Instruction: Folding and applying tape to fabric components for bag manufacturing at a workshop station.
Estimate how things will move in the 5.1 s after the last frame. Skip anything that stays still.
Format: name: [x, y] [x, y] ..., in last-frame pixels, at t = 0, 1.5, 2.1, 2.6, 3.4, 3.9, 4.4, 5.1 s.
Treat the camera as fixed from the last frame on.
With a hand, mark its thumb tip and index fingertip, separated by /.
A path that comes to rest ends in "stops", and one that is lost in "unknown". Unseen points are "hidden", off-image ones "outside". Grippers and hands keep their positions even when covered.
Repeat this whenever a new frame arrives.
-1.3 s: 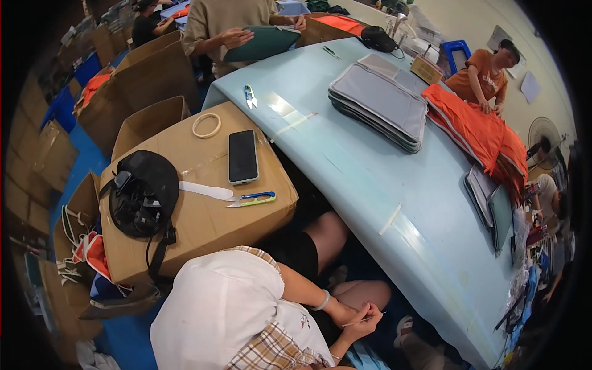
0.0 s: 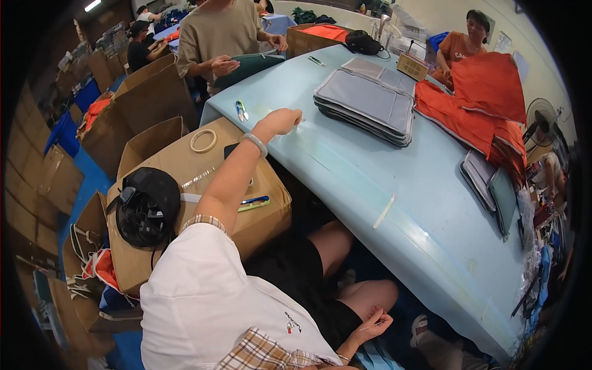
thin pale stick: [378, 319] [381, 320] [370, 321] [361, 321] [361, 318] [361, 319] [366, 321] [369, 323]
left hand: [291, 121]/[295, 121] [310, 111]/[314, 106] [398, 272]/[405, 265] unknown
right hand: [382, 308]/[378, 316] [383, 307]/[380, 315] [379, 309]/[379, 314] [372, 307]/[370, 313] [372, 303]/[370, 309] [371, 303]/[370, 310] [375, 304]/[372, 311] [377, 307]/[374, 314]

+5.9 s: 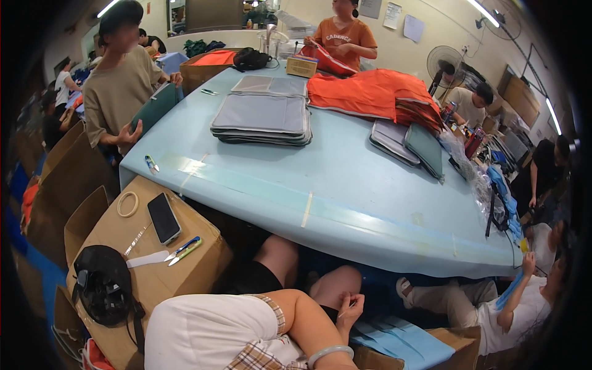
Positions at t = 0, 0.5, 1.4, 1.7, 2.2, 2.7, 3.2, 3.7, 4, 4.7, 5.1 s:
thin pale stick: [350, 307] [343, 309] [340, 308] hidden hidden hidden [341, 306] [318, 296] stops
left hand: outside outside outside [418, 321]/[416, 303] [410, 303]/[403, 289] [407, 291]/[409, 282] [331, 264]/[329, 260] [302, 272]/[306, 274] [301, 283]/[304, 282] [295, 298]/[299, 293] [294, 296]/[297, 294]
right hand: [348, 292]/[350, 299] [345, 292]/[347, 299] [342, 292]/[343, 298] [339, 292]/[342, 295] [329, 295]/[333, 296] [340, 293]/[346, 295] [344, 289]/[346, 296] [315, 279]/[319, 279] stops

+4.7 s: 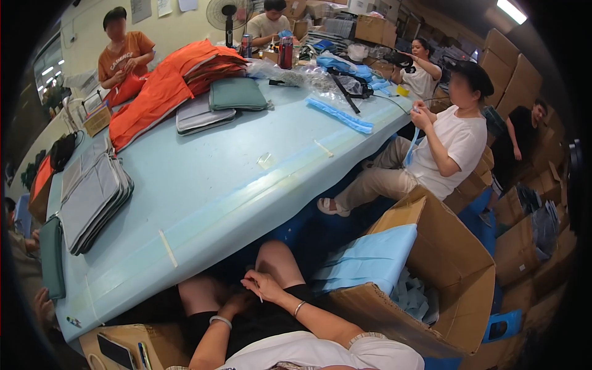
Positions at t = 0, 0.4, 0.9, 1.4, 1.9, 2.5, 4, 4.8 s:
right hand: [243, 282]/[246, 280] [242, 283]/[246, 281] [242, 283]/[245, 281] [242, 283]/[246, 280] [242, 284]/[246, 281] [241, 285]/[245, 281] [251, 272]/[256, 273] [250, 277]/[252, 277]

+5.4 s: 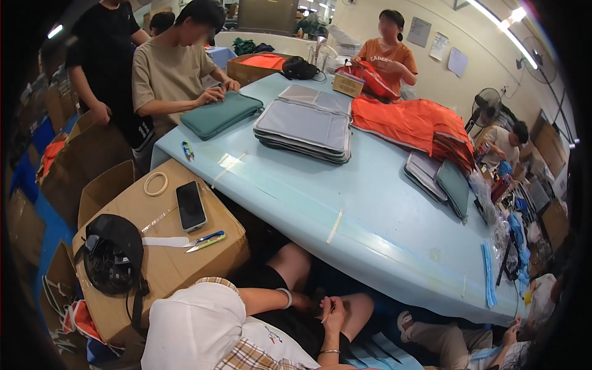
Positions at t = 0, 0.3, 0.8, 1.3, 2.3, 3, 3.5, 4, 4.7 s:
left hand: [307, 315]/[308, 313] [306, 315]/[307, 313] [299, 315]/[301, 314] [292, 308]/[297, 306] [299, 310]/[302, 309] [312, 318]/[313, 315] [309, 317]/[312, 314] [306, 315]/[307, 314] [293, 311]/[301, 311]

